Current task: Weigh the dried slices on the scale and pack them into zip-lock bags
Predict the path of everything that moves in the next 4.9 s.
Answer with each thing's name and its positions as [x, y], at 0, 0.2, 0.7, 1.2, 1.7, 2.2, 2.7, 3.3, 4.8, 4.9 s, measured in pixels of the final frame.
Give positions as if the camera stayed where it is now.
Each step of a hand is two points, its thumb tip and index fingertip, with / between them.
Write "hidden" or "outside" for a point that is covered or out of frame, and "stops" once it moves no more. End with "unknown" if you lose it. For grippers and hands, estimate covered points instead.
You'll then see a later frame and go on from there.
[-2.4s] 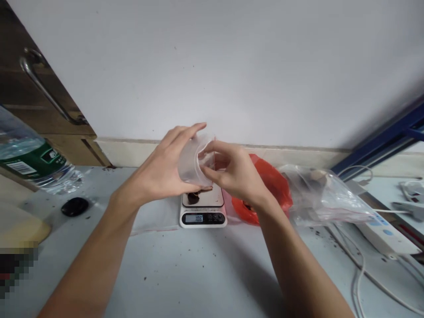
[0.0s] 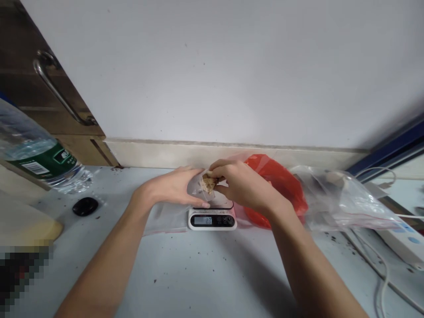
clear zip-lock bag: [197, 187] [197, 187] [171, 177] [173, 180] [187, 182] [200, 176] [209, 179] [216, 183] [203, 187] [201, 183]
bunch of dried slices: [211, 182] [209, 184] [170, 189] [159, 196] [176, 200] [199, 190] [209, 191] [211, 191] [202, 200] [197, 199]
dark dried slice: [196, 176] [196, 176] [196, 176] [207, 177] hidden hidden hidden hidden hidden hidden
left hand: [211, 207]/[211, 176] [212, 205]/[212, 179] [187, 177]/[193, 149] [185, 187]/[185, 159] [190, 180]/[199, 153] [197, 156]/[200, 157] [202, 153]/[200, 164] [215, 163]/[216, 171] [200, 162]/[192, 175] [191, 158]/[184, 168]
right hand: [220, 185]/[209, 192] [219, 184]/[206, 192] [216, 171]/[201, 164] [208, 182]/[201, 184] [205, 179]/[204, 181] [210, 165]/[220, 170] [218, 163]/[228, 160] [220, 167]/[222, 173] [214, 171]/[223, 182] [220, 169]/[224, 180]

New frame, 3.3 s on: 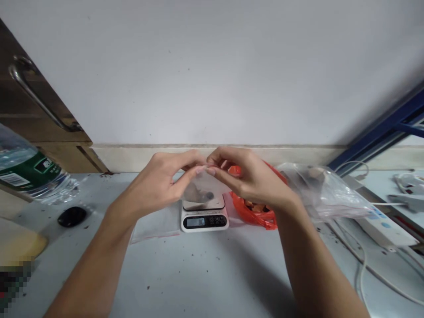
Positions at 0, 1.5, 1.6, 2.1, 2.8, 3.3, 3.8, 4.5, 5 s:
clear zip-lock bag: [202, 185] [192, 190] [189, 186] [191, 185] [196, 204] [330, 152] [303, 188] stops
bunch of dried slices: [198, 193] [191, 202] [186, 202] [189, 198] [183, 214] [308, 143] hidden hidden [284, 173]
red plastic bag of dried slices: [256, 201] [256, 201] [256, 201] [256, 201] [256, 201] [256, 201] [256, 201] [259, 191] [257, 195]
left hand: [202, 166]/[204, 174] [186, 166]/[180, 179] [177, 162]/[172, 172] [178, 163]/[177, 173] [202, 178]/[208, 192] [239, 193]/[242, 189] [244, 201]/[237, 204] [237, 197]/[237, 200] [238, 207]/[241, 210]
right hand: [207, 169]/[210, 175] [201, 174]/[211, 183] [207, 172]/[212, 182] [215, 169]/[223, 182] [201, 199]/[208, 203] [341, 169]/[307, 135] [295, 184]/[285, 175] [284, 168]/[271, 159] [248, 204]/[237, 181]

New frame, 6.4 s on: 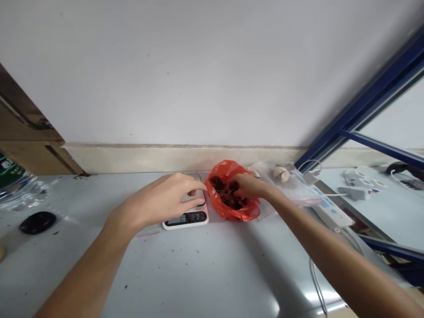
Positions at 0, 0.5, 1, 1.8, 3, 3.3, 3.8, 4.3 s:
clear zip-lock bag: [147, 230] [147, 230] [147, 230] [147, 230] [147, 230] [147, 230] [135, 214] [142, 193]
bunch of dried slices: [232, 188] [218, 174] [180, 190] stops
dark dried slice: hidden hidden [151, 245] [158, 243] [165, 182] hidden hidden hidden
left hand: [203, 198]/[204, 203] [164, 195]/[169, 180] [160, 207]/[160, 206] [149, 243]/[155, 245] [167, 190]/[166, 192] [148, 207]/[144, 201] [148, 202]/[140, 203] [154, 178]/[135, 184]
right hand: [238, 193]/[227, 194] [221, 179]/[215, 183] [186, 193]/[174, 195] [224, 198]/[221, 195] [193, 188]/[183, 187] [188, 180]/[182, 180] [180, 179]/[180, 180] [161, 188]/[171, 195]

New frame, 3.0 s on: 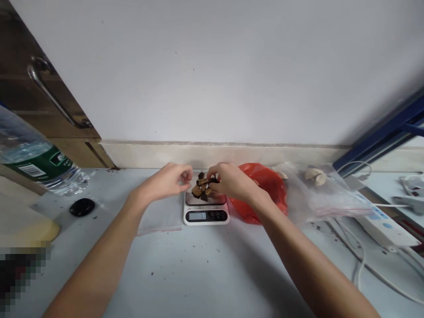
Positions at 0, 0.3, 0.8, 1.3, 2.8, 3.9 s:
clear zip-lock bag: [161, 216] [161, 216] [159, 206] [167, 187] [178, 171] [180, 187]
left hand: [189, 186]/[188, 187] [171, 200]/[167, 194] [171, 196]/[163, 196] [178, 173]/[160, 178] [186, 188]/[184, 157] [185, 203]/[190, 183]
right hand: [215, 185]/[204, 184] [209, 177]/[204, 176] [203, 175]/[202, 176] [185, 184]/[194, 191] [197, 166]/[201, 167] [213, 188]/[204, 183]

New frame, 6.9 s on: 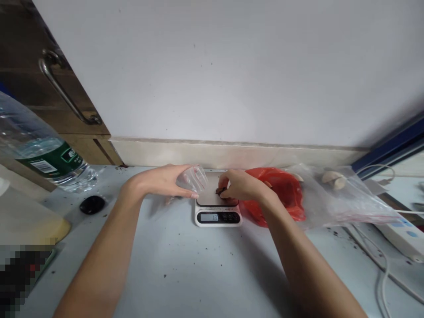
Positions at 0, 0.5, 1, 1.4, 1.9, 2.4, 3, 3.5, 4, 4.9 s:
clear zip-lock bag: [188, 184] [198, 184] [193, 183] [211, 184] [205, 177] [208, 192] [206, 187] [210, 179] [227, 183] [340, 192]
bunch of dried slices: [169, 201] [176, 202] [184, 205] [219, 200] [210, 191] [208, 202] [208, 199] [209, 188] [211, 191] [325, 168]
left hand: [200, 196]/[199, 173] [208, 200]/[207, 177] [204, 181]/[207, 168] [205, 178]/[206, 154] [201, 161]/[200, 167] [210, 169]/[211, 180] [203, 162]/[193, 175] [197, 155]/[189, 168] [255, 154]/[238, 161] [300, 192]/[293, 190]
right hand: [227, 196]/[219, 197] [212, 173]/[206, 173] [214, 181]/[214, 181] [211, 164]/[225, 165] [213, 167]/[234, 168] [209, 176]/[217, 174] [215, 173]/[227, 179] [226, 163]/[242, 171] [234, 195]/[226, 187] [345, 206]/[327, 174]

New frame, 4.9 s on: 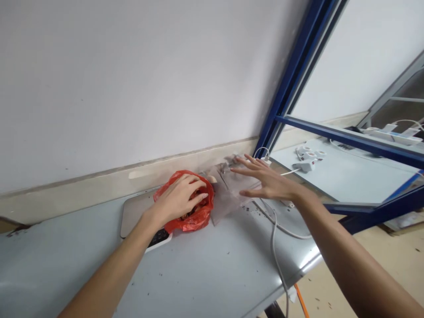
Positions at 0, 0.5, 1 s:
left hand: [206, 194]/[207, 192] [144, 200]/[138, 216] [114, 231]/[125, 225]
right hand: [236, 194]/[225, 171] [185, 187]/[176, 187] [168, 212]/[164, 214]

